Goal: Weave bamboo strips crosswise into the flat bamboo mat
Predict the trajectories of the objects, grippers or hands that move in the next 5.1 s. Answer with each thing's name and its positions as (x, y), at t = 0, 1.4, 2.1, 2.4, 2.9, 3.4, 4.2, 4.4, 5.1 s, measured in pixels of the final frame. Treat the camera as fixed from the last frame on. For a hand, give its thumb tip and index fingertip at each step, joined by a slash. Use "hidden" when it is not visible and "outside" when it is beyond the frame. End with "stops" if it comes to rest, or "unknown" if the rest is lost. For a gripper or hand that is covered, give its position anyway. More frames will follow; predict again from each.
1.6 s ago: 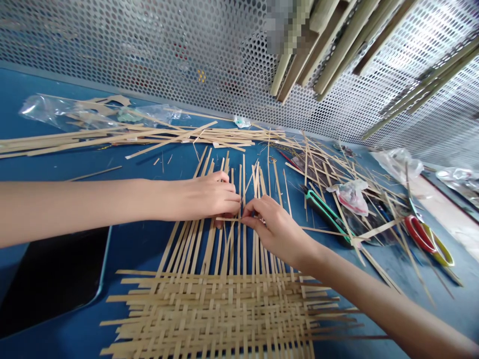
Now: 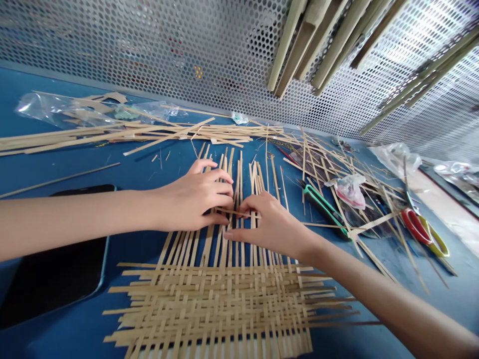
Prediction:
thin bamboo strip: (238, 212) (232, 212) (234, 211) (268, 218) (272, 219) (260, 215) (259, 214) stops
left hand: (230, 219)/(227, 214) (223, 206)/(215, 207) (222, 189)/(218, 206) (219, 186)/(224, 207) (225, 187)/(220, 207) (214, 188)/(216, 209) (209, 197)/(203, 206) (207, 193)/(201, 205) (197, 186)/(200, 206)
right hand: (225, 236)/(238, 219) (235, 214)/(240, 222) (235, 212)/(238, 218) (274, 205)/(276, 201) (302, 226)/(306, 228) (292, 221)/(295, 224) (296, 222)/(300, 226) (295, 223)/(299, 226) (291, 223)/(296, 226)

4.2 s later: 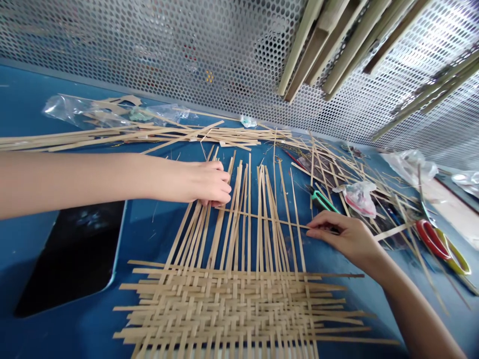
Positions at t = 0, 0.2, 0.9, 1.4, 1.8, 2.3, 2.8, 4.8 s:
thin bamboo strip: (266, 218) (265, 218) (262, 218) (261, 218) (260, 217) (259, 216) (257, 217) (255, 216)
left hand: (217, 199)/(211, 208) (215, 195)/(209, 207) (206, 188)/(208, 208) (206, 185)/(209, 206) (203, 185)/(208, 207) (197, 186)/(212, 207) (203, 187)/(213, 205) (204, 191)/(198, 208)

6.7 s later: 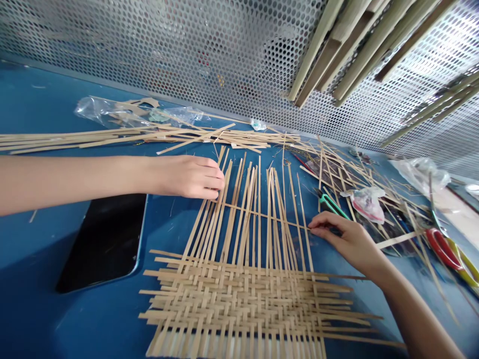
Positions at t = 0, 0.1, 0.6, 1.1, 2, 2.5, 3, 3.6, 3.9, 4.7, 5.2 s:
thin bamboo strip: (262, 214) (262, 214) (261, 214) (257, 212) (256, 211) (256, 211) (257, 218) (262, 219) (257, 223) (259, 243) (258, 251)
left hand: (216, 186)/(211, 202) (217, 185)/(212, 202) (212, 181)/(219, 203) (201, 180)/(221, 185) (191, 191)/(197, 200) (198, 191)/(190, 199) (193, 197)/(192, 209) (248, 249)/(244, 216) (244, 254)/(243, 229) (237, 277)/(245, 253) (240, 281)/(244, 254)
right hand: (311, 229)/(309, 231) (310, 228)/(308, 230) (308, 225)/(308, 225) (308, 226)/(308, 230) (314, 225)/(308, 229) (309, 223)/(309, 226) (313, 231)/(310, 233) (284, 234)/(285, 209) (262, 246)/(266, 222) (270, 264)/(267, 247) (265, 266)/(266, 249)

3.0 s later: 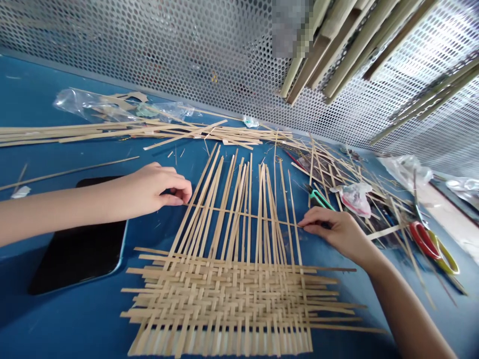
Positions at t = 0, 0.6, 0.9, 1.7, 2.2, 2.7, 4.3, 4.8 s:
thin bamboo strip: (247, 214) (251, 215) (247, 219) (248, 239) (246, 246) (245, 252) (245, 258) (241, 258)
left hand: (182, 194)/(181, 206) (236, 245)/(233, 212) (233, 250)/(233, 225) (225, 273)/(233, 249) (228, 276)/(233, 249) (224, 275)/(229, 259) unknown
right hand: (302, 226)/(299, 228) (272, 229)/(274, 204) (252, 242)/(256, 218) (258, 259)/(256, 243) (254, 261)/(254, 244) (258, 263)/(259, 263) (298, 281)/(297, 259) (293, 277)/(299, 271)

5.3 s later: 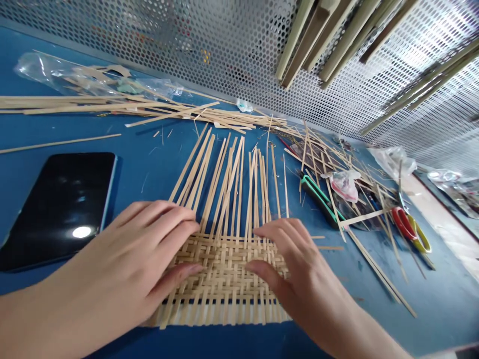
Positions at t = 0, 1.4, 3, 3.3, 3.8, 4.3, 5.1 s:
thin bamboo strip: (227, 237) (266, 239) (230, 240) (210, 238) (205, 237) (193, 238) (259, 243)
woven bamboo mat: (223, 256) (221, 253) (217, 254) (212, 254) (213, 254) (208, 256) (211, 250)
left hand: (198, 257)/(197, 237) (260, 269)/(255, 245) unknown
right hand: (249, 258)/(254, 240) (283, 252)/(282, 228) (254, 273)/(251, 246) (213, 269)/(213, 236) (220, 261)/(209, 242) (199, 264)/(196, 247) (181, 301)/(197, 237)

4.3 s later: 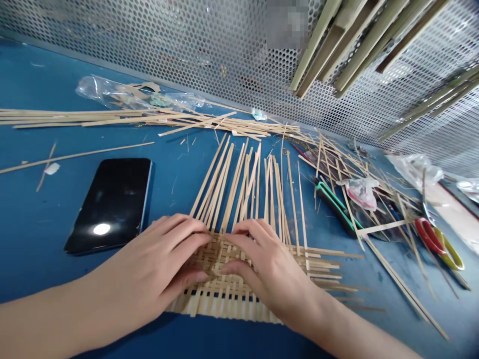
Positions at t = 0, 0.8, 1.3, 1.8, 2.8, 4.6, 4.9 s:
thin bamboo strip: (219, 235) (278, 243) (273, 245) (252, 242) stops
woven bamboo mat: (228, 254) (230, 249) (230, 250) (239, 249) (241, 250) (244, 259) (244, 257)
right hand: (223, 259)/(220, 244) (211, 290)/(221, 235) (203, 307)/(219, 233) (303, 213)/(307, 203) (296, 213)/(299, 217) (256, 304)/(269, 252) (259, 298)/(268, 263)

